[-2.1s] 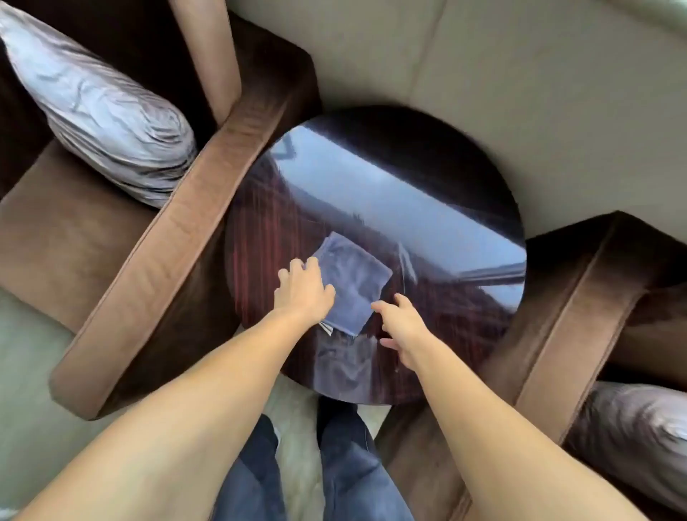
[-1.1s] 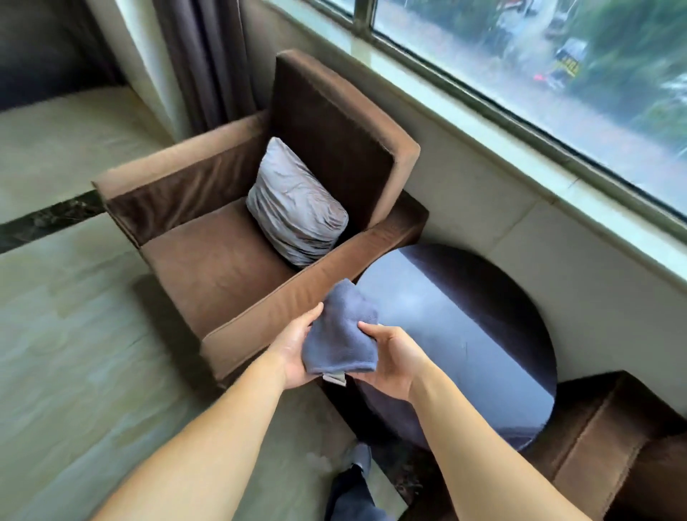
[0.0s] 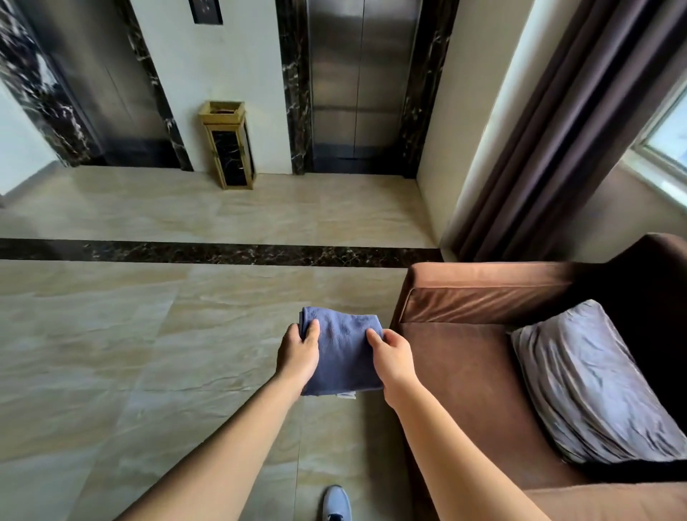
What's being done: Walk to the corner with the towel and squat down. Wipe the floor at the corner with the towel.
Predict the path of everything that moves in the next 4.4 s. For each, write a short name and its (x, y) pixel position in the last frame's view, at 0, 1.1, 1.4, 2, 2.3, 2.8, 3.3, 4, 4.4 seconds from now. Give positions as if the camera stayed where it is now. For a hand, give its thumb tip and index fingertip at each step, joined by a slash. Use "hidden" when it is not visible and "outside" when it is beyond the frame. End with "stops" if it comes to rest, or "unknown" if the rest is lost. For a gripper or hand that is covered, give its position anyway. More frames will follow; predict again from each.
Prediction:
folded blue-gray towel: (341, 351) (361, 174) (397, 165) (432, 165) (438, 186) (425, 238) (426, 239) (423, 236) (423, 232)
left hand: (315, 320)/(314, 338) (352, 161)/(347, 169) (389, 153)/(384, 160) (426, 156)/(421, 160) (429, 180)/(426, 181) (417, 234)/(416, 237) (413, 236)/(412, 234) (408, 229)/(402, 223) (408, 230)/(401, 224)
right hand: (368, 333)/(368, 350) (382, 170)/(378, 173) (416, 162)/(413, 166) (447, 163)/(445, 168) (449, 186)/(448, 190) (434, 237)/(435, 237) (421, 241)/(423, 236) (414, 237)/(418, 232) (415, 232)/(418, 227)

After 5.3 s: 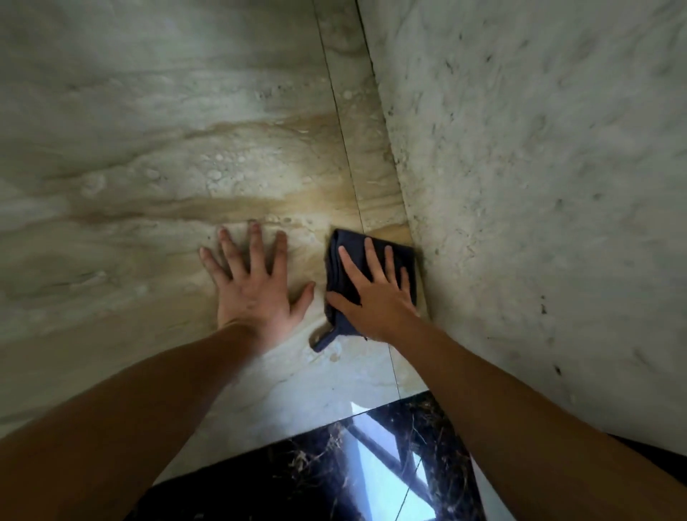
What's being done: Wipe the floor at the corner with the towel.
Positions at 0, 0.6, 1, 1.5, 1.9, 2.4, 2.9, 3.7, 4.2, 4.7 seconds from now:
folded blue-gray towel: (371, 285) (376, 292) (374, 276) (349, 105) (341, 57) (340, 39) outside outside outside outside
left hand: (312, 281)/(275, 237) (300, 252)/(272, 225) (280, 224)/(265, 189) (275, 152)/(246, 106) (274, 150)/(244, 108) (276, 60)/(241, 51) outside outside outside outside
right hand: (330, 290)/(341, 247) (381, 332)/(386, 283) (332, 274)/(350, 238) (311, 107)/(321, 79) (305, 59)/(313, 35) (307, 38)/(317, 11) outside outside outside outside

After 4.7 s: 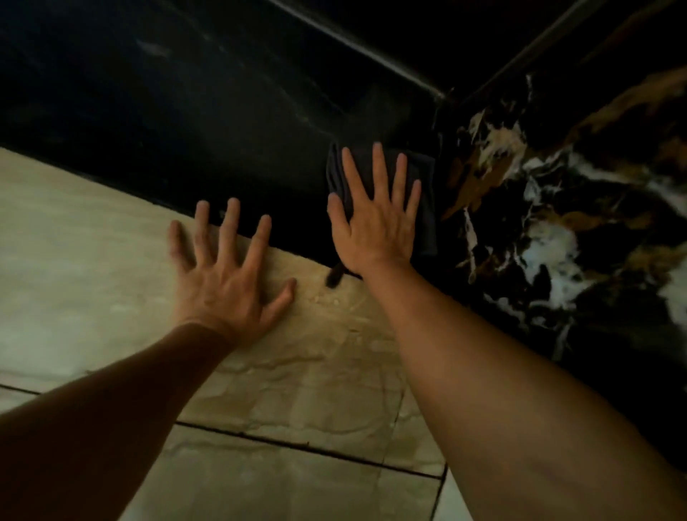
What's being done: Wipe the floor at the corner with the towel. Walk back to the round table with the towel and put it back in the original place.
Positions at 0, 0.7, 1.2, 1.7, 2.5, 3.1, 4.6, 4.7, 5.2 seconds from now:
folded blue-gray towel: (382, 202) (377, 163) (345, 401) (305, 496) hidden hidden hidden hidden hidden
left hand: (297, 280)/(261, 213) (294, 281)/(260, 216) (296, 350)/(268, 306) outside/(268, 474) unknown
right hand: (334, 197)/(352, 152) (330, 158)/(350, 117) (289, 395)/(322, 343) (298, 508)/(329, 456) unknown

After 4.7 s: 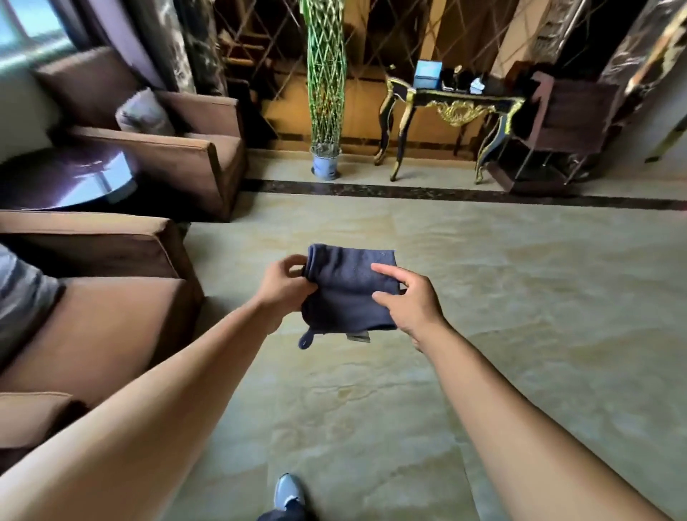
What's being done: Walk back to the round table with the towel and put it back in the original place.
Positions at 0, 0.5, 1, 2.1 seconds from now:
folded blue-gray towel: (350, 290) (256, 197) (219, 136) (99, 146)
left hand: (307, 290)/(321, 270) (227, 199)/(232, 188) (201, 136)/(199, 128) (93, 156)/(85, 152)
right hand: (376, 296)/(371, 267) (276, 197)/(267, 180) (236, 136)/(224, 126) (108, 138)/(96, 139)

